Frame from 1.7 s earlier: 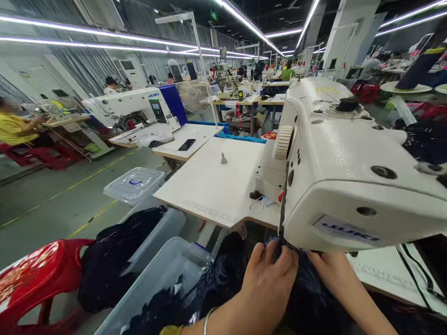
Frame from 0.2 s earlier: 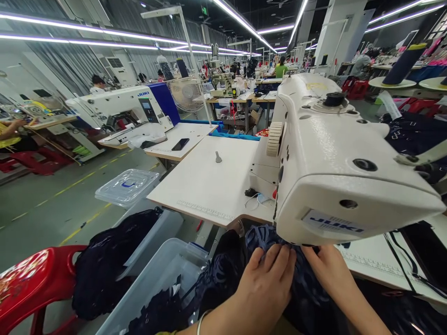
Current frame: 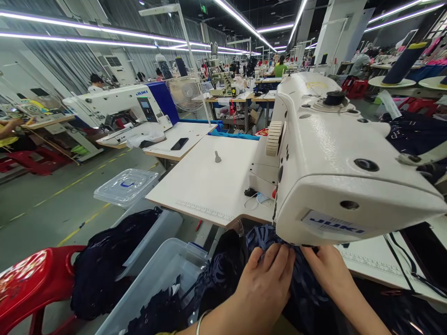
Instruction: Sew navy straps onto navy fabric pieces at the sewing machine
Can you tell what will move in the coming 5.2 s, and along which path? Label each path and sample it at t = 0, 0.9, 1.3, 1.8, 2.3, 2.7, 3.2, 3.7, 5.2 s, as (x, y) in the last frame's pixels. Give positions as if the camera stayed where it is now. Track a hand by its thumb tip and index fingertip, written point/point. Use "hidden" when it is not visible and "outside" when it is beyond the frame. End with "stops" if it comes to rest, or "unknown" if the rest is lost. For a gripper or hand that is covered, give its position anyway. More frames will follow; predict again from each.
navy patterned fabric piece: (302, 284) (302, 276) (301, 279) (334, 309) (315, 309) (300, 294) (304, 302) (289, 298) (283, 297)
navy strap: hidden hidden hidden hidden hidden hidden (369, 212) (322, 259) (293, 250)
left hand: (291, 277)/(293, 252) (286, 276)/(289, 249) (290, 277)/(293, 251) outside/(311, 285) (299, 271)/(298, 279) (288, 257)/(296, 252) (299, 275)/(304, 265) (284, 268)/(298, 263) (284, 267)/(296, 268)
right hand: (299, 238)/(302, 252) (309, 239)/(305, 240) (314, 247)/(303, 252) (362, 279)/(360, 281) (349, 226)/(350, 234) (354, 223)/(354, 230) (369, 210)/(369, 214) (336, 231)/(331, 235) (299, 243)/(296, 236)

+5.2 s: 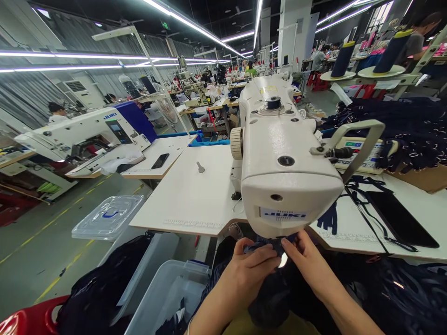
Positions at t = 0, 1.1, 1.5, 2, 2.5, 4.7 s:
navy patterned fabric piece: (274, 293) (293, 284) (294, 282) (294, 279) (296, 281) (293, 299)
navy strap: (278, 245) (262, 240) (262, 239) hidden hidden hidden
left hand: (270, 264)/(281, 262) (280, 262)/(283, 247) (281, 261)/(283, 246) (289, 273)/(275, 244) (287, 273)/(280, 246) (290, 301)/(277, 316)
right hand: (283, 236)/(282, 230) (275, 223)/(274, 222) (277, 222)/(274, 220) (282, 224)/(277, 229) (287, 224)/(275, 226) (298, 279)/(289, 277)

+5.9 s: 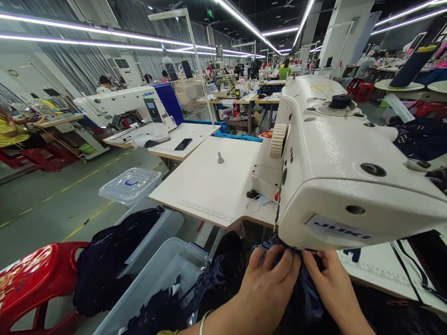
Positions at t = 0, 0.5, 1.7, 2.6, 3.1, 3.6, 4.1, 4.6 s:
navy patterned fabric piece: (305, 293) (302, 288) (249, 254) (247, 267) stops
left hand: (291, 277)/(298, 258) (290, 270)/(294, 256) (262, 266)/(278, 250) (279, 268)/(293, 261) (281, 270)/(292, 259) stops
right hand: (304, 251)/(305, 245) (306, 248)/(305, 251) (311, 253)/(309, 252) (304, 253)/(292, 244) (304, 250)/(297, 257) (303, 250)/(301, 263) stops

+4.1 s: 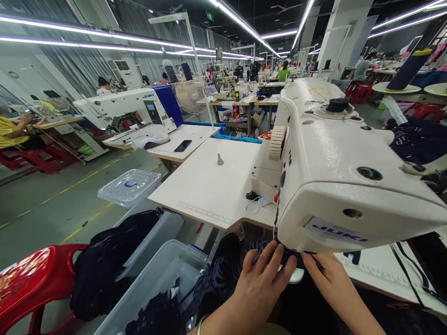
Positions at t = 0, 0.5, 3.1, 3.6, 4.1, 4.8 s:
navy patterned fabric piece: (246, 268) (245, 268) hidden (296, 325) (289, 328) (300, 327)
navy strap with metal slider: hidden hidden (170, 233) (286, 278) (287, 276) (295, 284)
left hand: (283, 274)/(293, 261) (284, 273)/(293, 261) (169, 230)/(169, 237) (283, 276)/(275, 283) (284, 292)/(286, 288) (285, 288)/(290, 289)

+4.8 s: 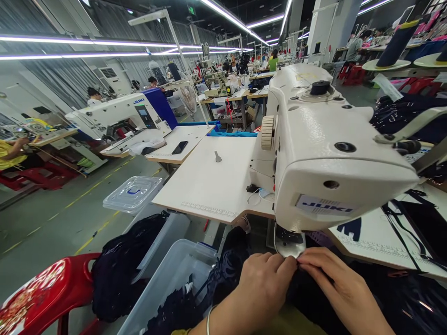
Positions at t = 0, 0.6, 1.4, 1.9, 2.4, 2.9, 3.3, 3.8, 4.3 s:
navy patterned fabric piece: (304, 300) (310, 309) (311, 302) (312, 302) (313, 299) (305, 290) (309, 281) (311, 280) (313, 282)
navy strap with metal slider: (298, 263) (298, 276) (301, 274) (328, 279) (337, 296) (317, 251) (299, 239) (301, 236) hidden
left hand: (288, 268)/(293, 268) (300, 283)/(292, 283) (301, 281)/(299, 280) (304, 284)/(306, 286) (308, 286)/(309, 277) (298, 263)/(293, 259) (294, 273)/(302, 260) (296, 265)/(301, 253) (302, 260)/(299, 241)
right hand: (306, 264)/(299, 260) (310, 286)/(296, 278) (309, 280)/(300, 272) (310, 283)/(308, 282) (314, 286)/(319, 295) (303, 256)/(301, 252) (296, 239)/(301, 231) (302, 228)/(299, 228) (297, 221)/(293, 216)

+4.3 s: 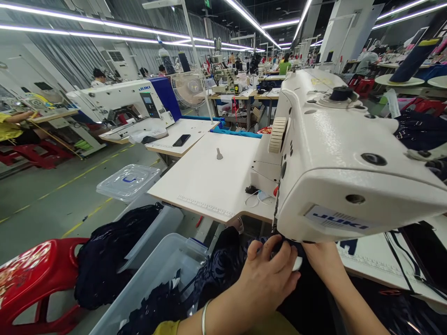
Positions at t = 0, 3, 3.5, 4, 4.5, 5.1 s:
navy patterned fabric piece: (306, 293) outside outside stops
navy patterned fabric piece: hidden (247, 257) (291, 284) (272, 302) (295, 276) (302, 285)
left hand: (298, 270)/(296, 250) (297, 305)/(294, 322) (263, 244)/(265, 238) (290, 294)/(278, 312) (283, 260)/(282, 250) (283, 271)/(290, 253)
right hand: (296, 228)/(291, 223) outside (329, 334)/outside (285, 302)/(275, 296) (305, 256)/(306, 268) (305, 246)/(300, 245)

